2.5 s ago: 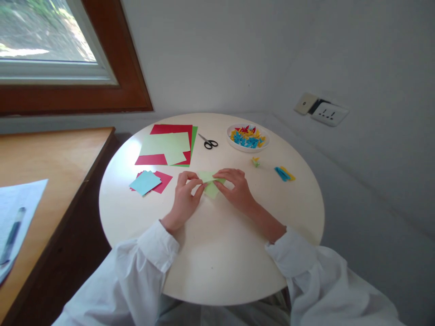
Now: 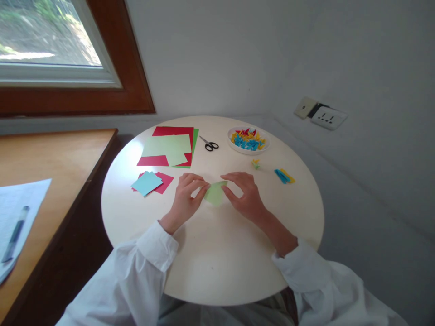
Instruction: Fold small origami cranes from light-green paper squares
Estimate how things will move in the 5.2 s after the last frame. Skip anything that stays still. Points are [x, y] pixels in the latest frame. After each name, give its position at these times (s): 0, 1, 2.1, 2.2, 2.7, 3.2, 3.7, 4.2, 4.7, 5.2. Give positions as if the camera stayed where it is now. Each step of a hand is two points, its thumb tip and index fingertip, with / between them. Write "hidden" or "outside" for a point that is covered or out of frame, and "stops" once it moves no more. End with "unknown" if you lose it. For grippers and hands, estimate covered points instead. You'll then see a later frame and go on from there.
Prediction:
light-green creased paper square: [215, 193] [218, 199] [218, 195] [218, 196] [220, 203] stops
left hand: [208, 185]/[208, 189] [211, 189]/[214, 191] [212, 191]/[212, 179] [211, 192]/[213, 182] [215, 201]/[222, 200] [211, 202]/[219, 195] [211, 205]/[219, 193] stops
right hand: [223, 185]/[220, 181] [231, 178]/[223, 189] [235, 182]/[232, 178] [235, 182]/[233, 179] [235, 184]/[229, 177] [230, 179]/[224, 176] stops

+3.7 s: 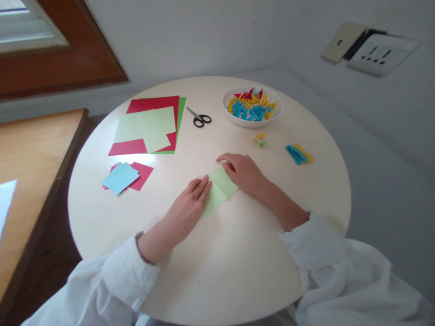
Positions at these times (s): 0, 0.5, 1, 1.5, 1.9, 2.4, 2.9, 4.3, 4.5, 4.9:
light-green creased paper square: [213, 198] [213, 198] [213, 199] [213, 199] [215, 196] [214, 193] [214, 192] [204, 191] stops
light-green flat paper piece: [224, 181] [224, 182] [225, 180] [225, 180] [225, 180] [226, 178] [227, 176] hidden [160, 137] [155, 133]
left hand: [201, 199]/[211, 183] [200, 198]/[211, 184] [199, 199]/[215, 183] [197, 199]/[214, 184] [210, 204]/[216, 186] [214, 209]/[222, 190] [214, 209]/[221, 190] [112, 156]/[116, 154] [109, 157]/[115, 156] [112, 158]/[118, 160]
right hand: [227, 164]/[216, 163] [228, 164]/[216, 164] [227, 164]/[217, 164] [227, 164]/[219, 162] [231, 167]/[220, 162] [234, 172]/[227, 162] [237, 171]/[229, 162] unknown

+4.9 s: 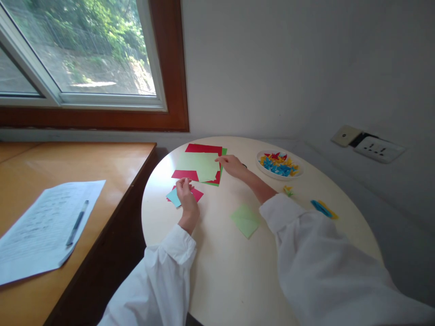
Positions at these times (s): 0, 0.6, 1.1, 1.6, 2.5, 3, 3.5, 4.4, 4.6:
light-green creased paper square: [245, 221] [246, 222] [257, 207] [255, 200] [249, 204] [250, 205] [253, 207] [257, 212] [257, 211]
left hand: [186, 180]/[187, 182] [200, 183]/[199, 184] [245, 201]/[239, 186] [246, 200]/[250, 199] [236, 210]/[242, 203] [237, 208]/[239, 206] [244, 216]/[246, 218] [250, 223]/[255, 227] [248, 220]/[252, 224]
right hand: [220, 160]/[216, 166] [245, 213]/[236, 203] [259, 199]/[255, 196] [260, 195]/[253, 193] [259, 210]/[250, 204] [258, 210]/[251, 209] [260, 208]/[258, 212] stops

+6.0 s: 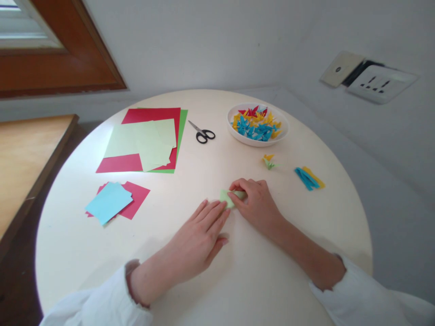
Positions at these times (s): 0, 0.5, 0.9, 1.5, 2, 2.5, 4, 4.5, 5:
left hand: [225, 238]/[233, 212] [225, 237]/[231, 211] [225, 233]/[230, 208] [228, 230]/[230, 204] [228, 229]/[232, 204] [237, 247]/[237, 224] [235, 230]/[231, 204] [232, 228]/[233, 205] [231, 227]/[233, 206]
right hand: [230, 192]/[230, 193] [230, 193]/[229, 196] [229, 193]/[228, 196] [229, 192]/[228, 195] [229, 192]/[227, 195] [229, 193]/[227, 196] [229, 192]/[227, 195] [229, 191]/[229, 186] [259, 188]/[246, 183]

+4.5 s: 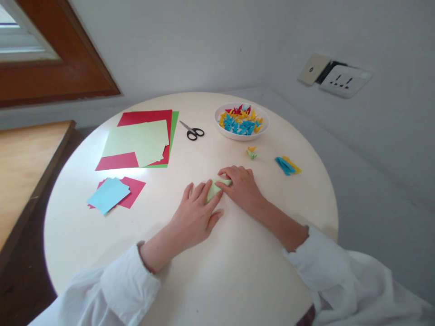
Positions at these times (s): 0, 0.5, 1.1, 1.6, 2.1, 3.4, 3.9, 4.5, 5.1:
left hand: [220, 211]/[221, 193] [219, 210]/[221, 193] [209, 216]/[213, 198] [217, 225]/[218, 218] [221, 232]/[223, 215] [221, 207]/[219, 189] [210, 194]/[207, 182] [210, 203]/[220, 192] [213, 200]/[217, 192]
right hand: [218, 181]/[218, 177] [243, 176]/[232, 173] [229, 196]/[217, 192] [229, 198]/[217, 194] [227, 196]/[219, 189] [237, 188]/[226, 181] [232, 184]/[230, 167] [233, 188]/[226, 183] [231, 188]/[222, 185]

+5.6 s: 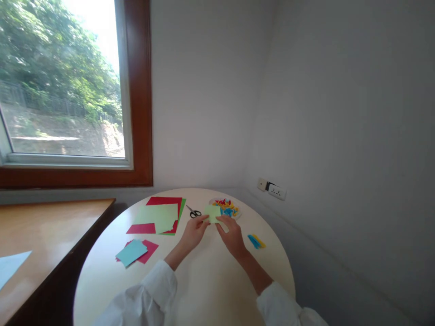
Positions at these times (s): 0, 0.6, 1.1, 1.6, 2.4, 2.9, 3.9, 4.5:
light-green creased paper square: [213, 214] [208, 182] [206, 185] [206, 184] stops
left hand: [207, 220]/[211, 216] [195, 178]/[204, 180] [196, 187]/[200, 185] [198, 187]/[201, 187] [205, 185]/[205, 183] [206, 186]/[205, 184] [207, 185]/[201, 181] [208, 185]/[209, 187]
right hand: [218, 223]/[213, 219] [215, 188]/[213, 187] [211, 188]/[212, 188] [210, 187]/[211, 189] [206, 184]/[212, 180] [210, 185]/[214, 180] stops

